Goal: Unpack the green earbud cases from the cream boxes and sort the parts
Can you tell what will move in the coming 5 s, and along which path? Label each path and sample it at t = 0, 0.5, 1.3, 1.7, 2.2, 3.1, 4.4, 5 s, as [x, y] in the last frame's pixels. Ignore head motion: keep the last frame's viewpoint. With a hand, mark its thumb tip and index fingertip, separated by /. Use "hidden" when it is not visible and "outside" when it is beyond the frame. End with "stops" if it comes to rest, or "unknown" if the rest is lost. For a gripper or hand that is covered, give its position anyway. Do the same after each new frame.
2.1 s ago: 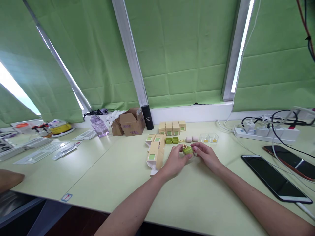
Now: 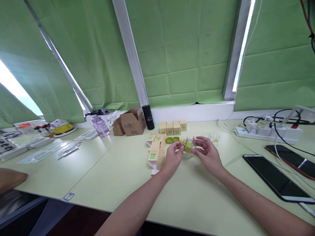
green case lid: [188, 146] [188, 147] [188, 151] [187, 148] [180, 146] [181, 147] [183, 149] [187, 148]
clear plastic case shell: [191, 147] [192, 150] [192, 152] [193, 151] [196, 144] [218, 142] stops
white earbud case: hidden hidden hidden hidden [184, 146] [185, 147] [187, 149] [191, 148]
left hand: [186, 145]/[184, 144] [185, 146]/[184, 147] [184, 150]/[186, 151] [183, 147]/[184, 148] [177, 141]/[176, 145] [179, 144]/[178, 147] [183, 150]/[181, 149] [181, 145]/[182, 147]
right hand: [192, 148]/[197, 138] [192, 151]/[193, 143] [190, 156]/[191, 146] [191, 154]/[192, 143] [200, 147]/[197, 144] [223, 145]/[222, 145] [196, 152]/[188, 144] [194, 151]/[188, 144]

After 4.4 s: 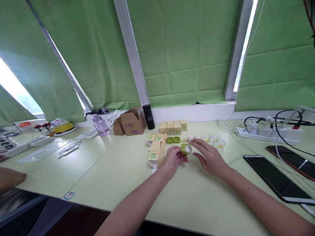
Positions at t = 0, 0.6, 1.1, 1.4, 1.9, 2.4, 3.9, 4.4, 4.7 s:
green case lid: [184, 149] [188, 148] stops
white earbud case: [188, 149] [192, 148] [194, 148] [193, 149] [192, 151] [192, 151] [193, 150] stops
left hand: [183, 150]/[181, 149] [182, 145]/[182, 147] [181, 144]/[179, 144] [182, 145]/[181, 144] [189, 149]/[188, 146] [190, 151]/[191, 146] [191, 156]/[190, 145] [194, 153]/[190, 144] [194, 152]/[189, 144]
right hand: [197, 152]/[188, 144] [195, 151]/[189, 144] [195, 147]/[190, 144] [192, 149]/[189, 146] [190, 153]/[190, 149] [192, 155]/[189, 147] [192, 152]/[190, 147] [192, 149]/[191, 145] [192, 148]/[191, 145]

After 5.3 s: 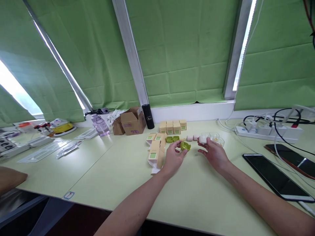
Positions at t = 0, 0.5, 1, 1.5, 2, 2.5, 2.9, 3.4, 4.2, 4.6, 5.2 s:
green case lid: [186, 146] [184, 145] [185, 146] [185, 146] [186, 146] [186, 146] [186, 147] [186, 147] [187, 144] [190, 144] [192, 145]
white earbud case: [203, 139] [200, 140] [201, 140] [202, 140] [200, 139] [198, 142] [197, 142] [198, 142] hidden hidden hidden
left hand: [186, 150]/[182, 141] [185, 149]/[181, 140] [186, 150]/[182, 140] [187, 150]/[183, 140] [187, 151]/[184, 141] [187, 151]/[184, 141] [187, 151]/[184, 141] [187, 151]/[184, 141] [191, 149]/[185, 143] [190, 146]/[192, 147] [188, 145]/[184, 141]
right hand: [206, 137]/[202, 139] [204, 138]/[200, 139] [199, 142]/[199, 137] [199, 143]/[201, 134] [202, 142]/[197, 136] [202, 144]/[197, 141] [203, 144]/[197, 140] [202, 142]/[199, 141] [193, 150]/[192, 141] stops

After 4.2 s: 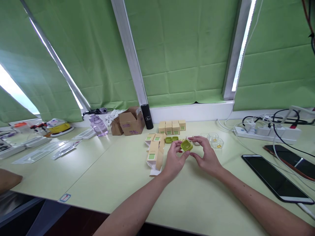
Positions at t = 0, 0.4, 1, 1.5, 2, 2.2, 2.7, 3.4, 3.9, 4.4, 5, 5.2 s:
green case lid: [187, 146] [190, 146] [191, 147] [192, 148] [192, 148] [192, 148] [192, 149] [191, 151] [190, 148] [190, 150] stops
small gold ring fitting: hidden hidden [185, 145] [187, 147] [187, 148] [187, 148] [187, 149] [187, 151] [186, 149] hidden hidden hidden
left hand: [190, 151]/[184, 144] [190, 148]/[191, 149] [188, 147]/[183, 142] [187, 150]/[187, 144] [187, 151]/[188, 148] [187, 150]/[188, 148] [187, 151]/[188, 150] [187, 151]/[187, 153] [186, 152]/[186, 146] [189, 155]/[189, 144] [189, 156]/[191, 146] [190, 157]/[192, 147]
right hand: [193, 152]/[192, 142] [191, 153]/[192, 143] [192, 152]/[192, 142] [192, 153]/[190, 142] [191, 153]/[190, 144] [191, 154]/[190, 144] [191, 155]/[189, 145] [190, 156]/[188, 147] [191, 152]/[187, 142] [195, 155]/[187, 144] [194, 151]/[190, 151] [195, 151]/[190, 152]

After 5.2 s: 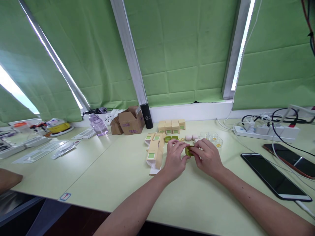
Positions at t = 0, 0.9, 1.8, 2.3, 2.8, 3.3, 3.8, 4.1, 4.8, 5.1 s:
green case lid: [189, 151] [189, 151] [187, 150] [187, 150] [187, 149] [186, 149] [180, 142] [174, 139] stops
small gold ring fitting: hidden hidden hidden hidden hidden hidden [191, 148] [189, 145] [183, 142] [183, 143]
left hand: [189, 156]/[191, 146] [189, 155]/[191, 146] [186, 155]/[190, 145] [186, 154]/[188, 145] [185, 153]/[187, 145] [185, 153]/[187, 144] [179, 148]/[179, 139] [175, 143]/[171, 135] stops
right hand: [194, 150]/[189, 151] [195, 149]/[191, 153] [193, 149]/[191, 153] [193, 149]/[191, 153] [193, 149]/[191, 153] [192, 149]/[191, 152] [194, 148]/[192, 150] [192, 144]/[190, 147] [186, 141]/[185, 144] [186, 140]/[185, 142]

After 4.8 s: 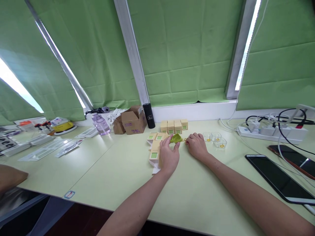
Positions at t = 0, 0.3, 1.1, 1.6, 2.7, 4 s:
green case lid: [176, 138] [177, 138] [182, 142] [180, 140] [180, 142] [178, 143]
left hand: [177, 143]/[173, 135] [178, 142]/[173, 135] [180, 142]/[182, 146] [180, 142]/[180, 144] [174, 147]/[176, 149] [190, 158]/[190, 158]
right hand: [189, 141]/[187, 144] [189, 140]/[188, 142] [195, 160]/[191, 161] [194, 161]/[191, 164] [194, 162]/[192, 165] [197, 148]/[195, 151]

